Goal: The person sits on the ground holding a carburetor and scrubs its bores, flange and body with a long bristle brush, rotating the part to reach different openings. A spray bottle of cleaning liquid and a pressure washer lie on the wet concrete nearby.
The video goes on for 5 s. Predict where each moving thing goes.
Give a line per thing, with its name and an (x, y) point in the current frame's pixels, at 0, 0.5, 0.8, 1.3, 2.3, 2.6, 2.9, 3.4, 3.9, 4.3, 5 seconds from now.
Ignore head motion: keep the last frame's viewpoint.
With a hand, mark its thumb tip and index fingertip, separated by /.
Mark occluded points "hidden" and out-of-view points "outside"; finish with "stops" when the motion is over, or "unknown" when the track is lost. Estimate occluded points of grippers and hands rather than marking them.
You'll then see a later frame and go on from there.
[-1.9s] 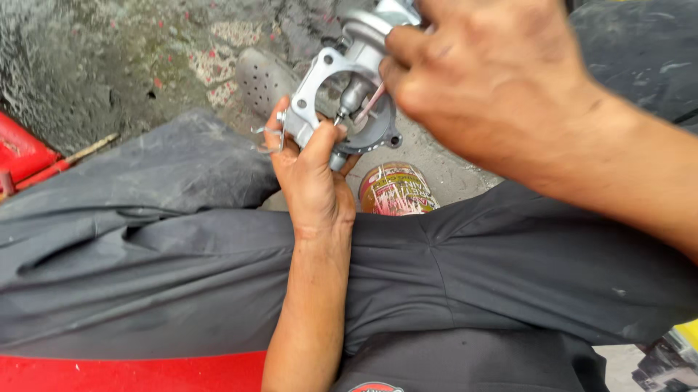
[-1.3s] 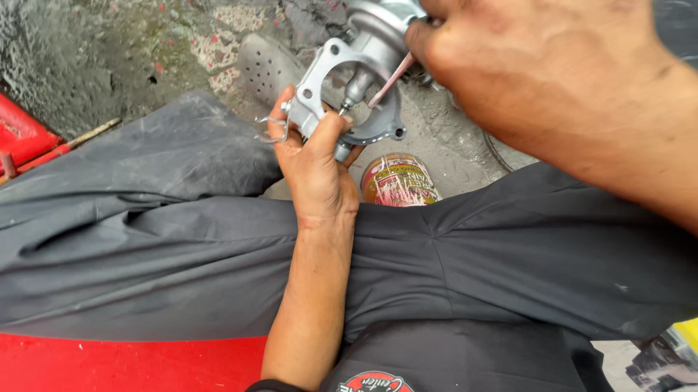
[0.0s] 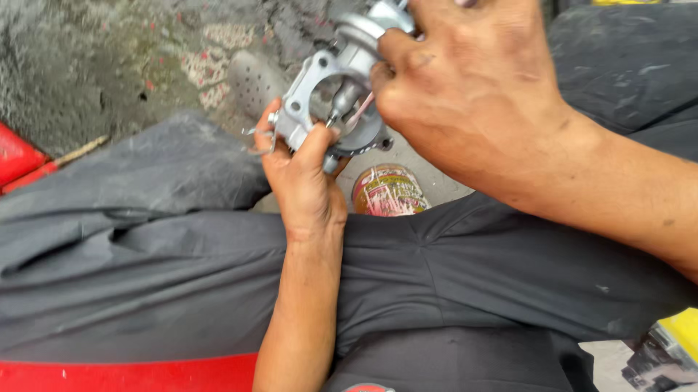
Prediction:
silver metal carburetor: (341, 93) (349, 101) (331, 99) (332, 100) (317, 110) (319, 106) (340, 107) (320, 108) (334, 110) (334, 104) (341, 106)
pink toothbrush: (364, 107) (362, 106) (385, 133) (420, 53) (320, 115) (317, 112) (360, 103) (354, 111) (334, 114) (339, 99) (346, 105)
left hand: (326, 134)/(277, 105) (330, 139)/(284, 108) (315, 143)/(280, 113) (309, 144)/(302, 130) (319, 135)/(275, 108) (327, 133)/(279, 99) (344, 133)/(299, 93) (330, 127)/(282, 94) (343, 129)/(298, 90) (339, 125)/(292, 87) (347, 130)/(303, 92)
right hand: (446, 87)/(458, 82) (422, 85)/(418, 64) (449, 126)/(433, 99) (470, 90)/(485, 50) (357, 149)/(353, 105) (364, 125)/(345, 96) (425, 133)/(408, 105) (421, 147)/(393, 100) (365, 128)/(357, 102) (381, 115)/(370, 88) (386, 128)/(375, 96)

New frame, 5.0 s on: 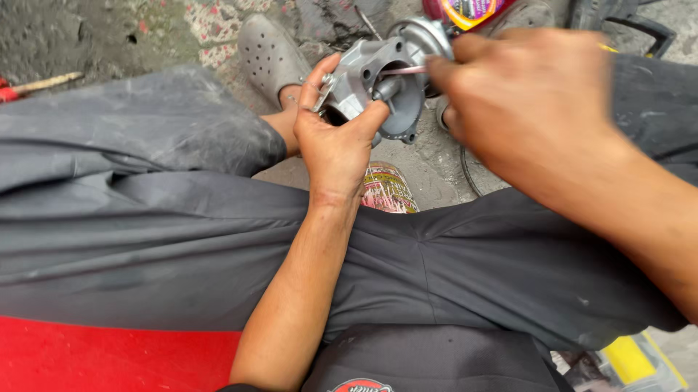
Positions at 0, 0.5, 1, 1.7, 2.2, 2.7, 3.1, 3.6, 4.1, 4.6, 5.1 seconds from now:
silver metal carburetor: (382, 79) (377, 77) (369, 63) (354, 41) (372, 32) (440, 67) (445, 79) (444, 93) (417, 78) (482, 141) (449, 106)
pink toothbrush: (410, 71) (435, 74) (427, 74) (411, 66) (462, 120) (451, 76) hidden hidden hidden hidden hidden
left hand: (383, 105)/(345, 59) (378, 103)/(336, 55) (362, 103)/(313, 58) (367, 93)/(308, 39) (407, 122)/(431, 94) (443, 179)/(455, 176) (443, 188)/(463, 191) (431, 176)/(472, 196) (422, 171)/(457, 178) (470, 281)/(414, 278) (436, 206)/(469, 236)
right hand: (446, 101)/(442, 67) (472, 100)/(460, 69) (464, 93)/(453, 67) (455, 103)/(451, 64) (472, 132)/(455, 118) (487, 148)/(465, 128) (486, 155)/(469, 136) (472, 157)/(455, 145) (473, 151)/(464, 134) (517, 207)/(505, 168) (469, 185)/(458, 153)

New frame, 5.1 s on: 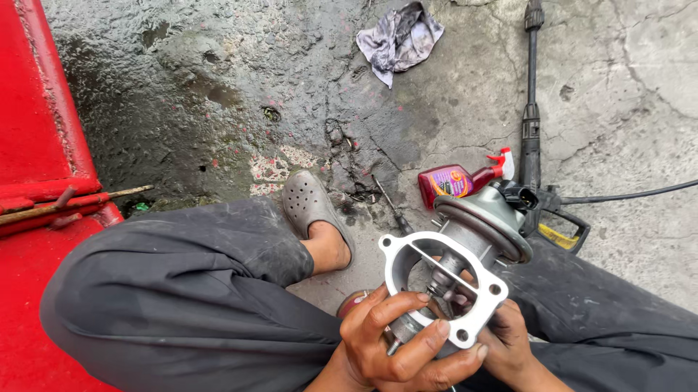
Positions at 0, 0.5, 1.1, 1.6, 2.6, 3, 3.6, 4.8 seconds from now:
silver metal carburetor: (455, 267) (448, 261) (442, 241) (448, 253) (450, 267) (386, 193) (374, 196) (417, 193)
pink toothbrush: hidden hidden (495, 282) (526, 234) (486, 193) (494, 281) (413, 236) (456, 228)
left hand: (458, 331)/(482, 348) (453, 327)/(471, 340) (449, 318)/(462, 325) (461, 316)/(484, 318) (441, 252)/(449, 215) (363, 187)/(373, 146) (363, 191)/(344, 165) (411, 178)/(422, 163)
right hand: (464, 321)/(456, 295) (460, 315)/(456, 277) (509, 279)/(489, 280) (473, 271)/(497, 260) (477, 320)/(468, 224) (513, 332)/(507, 316) (424, 302)/(426, 257) (456, 289)/(459, 258)

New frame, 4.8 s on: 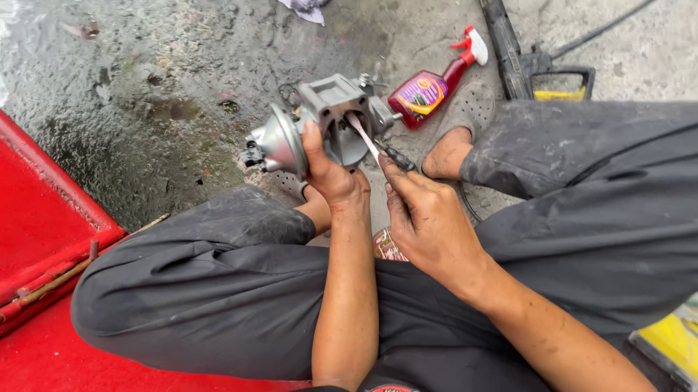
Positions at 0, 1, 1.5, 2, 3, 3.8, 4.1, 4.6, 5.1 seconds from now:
silver metal carburetor: (322, 125) (322, 127) (320, 124) (320, 129) (318, 131) (320, 126) (323, 125) (318, 130) (337, 130)
pink toothbrush: (369, 142) (356, 140) (354, 139) (358, 151) (353, 155) (356, 154) (359, 151) (356, 160) (402, 145)
left hand: (304, 114)/(316, 94) (309, 110)/(296, 103) (308, 113)/(301, 105) (311, 117)/(304, 108) (309, 117)/(302, 102) (307, 114)/(303, 105) (312, 117)/(308, 104) (307, 122)/(292, 110) (330, 117)/(312, 105)
right hand: (391, 197)/(383, 168) (375, 193)/(367, 159) (374, 191)/(365, 156) (377, 196)/(367, 160) (371, 198)/(361, 165) (375, 197)/(366, 162) (374, 191)/(364, 155) (375, 204)/(367, 165) (471, 164)/(442, 136)

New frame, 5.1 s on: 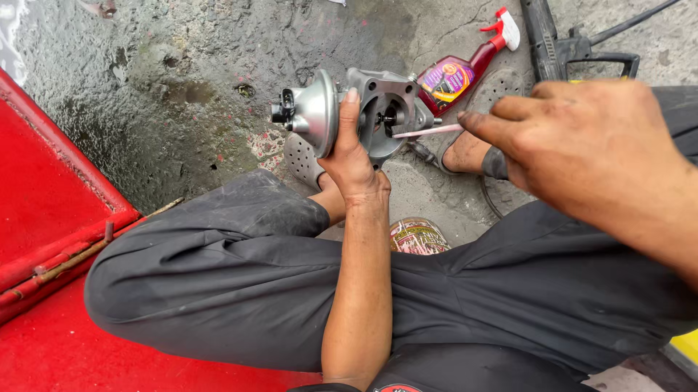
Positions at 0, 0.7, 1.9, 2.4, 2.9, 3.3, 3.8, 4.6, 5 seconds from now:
silver metal carburetor: (360, 113) (363, 117) (375, 131) (360, 124) (338, 119) (331, 124) (338, 123) stops
pink toothbrush: (434, 131) (407, 115) (434, 80) (457, 61) (437, 91) (373, 148) (372, 140) (358, 146) (365, 151)
left hand: (354, 99)/(334, 86) (356, 102)/(347, 95) (345, 111)/(373, 109) (321, 114)/(352, 91) (306, 130)/(331, 95) (301, 137)/(316, 109) (321, 129)/(335, 112) (317, 129)/(330, 113) (317, 125)/(327, 117)
right hand: (512, 154)/(481, 121) (452, 100)/(429, 83) (474, 51)/(460, 35) (495, 55)/(478, 51) (492, 115)/(461, 91) (425, 197)/(405, 167) (405, 182)/(386, 152) (380, 179)/(365, 154) (390, 185)/(378, 159)

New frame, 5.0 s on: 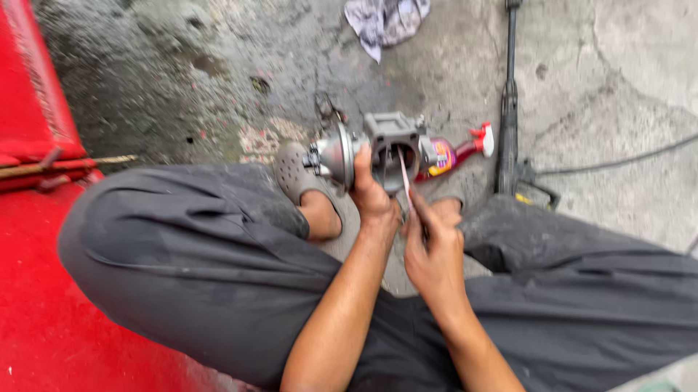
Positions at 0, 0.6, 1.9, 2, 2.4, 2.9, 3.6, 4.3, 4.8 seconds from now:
silver metal carburetor: (376, 155) (377, 151) (429, 182) (438, 188) (470, 191) (461, 188) (461, 192) (463, 183) (472, 179)
pink toothbrush: (406, 183) (408, 180) (558, 209) (565, 201) hidden hidden hidden hidden hidden
left hand: (363, 146)/(371, 143) (366, 151)/(385, 132) (391, 156)/(430, 150) (397, 160)/(434, 154) (408, 163)/(447, 162) (409, 161)/(447, 164) (411, 164)/(448, 169) (404, 157)/(445, 161) (399, 154)/(436, 159)
right hand: (417, 218)/(414, 193) (410, 193)/(412, 172) (579, 230)/(572, 216) (580, 212)/(575, 199) (574, 196)/(565, 170) (545, 190)/(532, 162) (539, 189)/(517, 162) (542, 177)/(536, 154) (519, 176)/(519, 170)

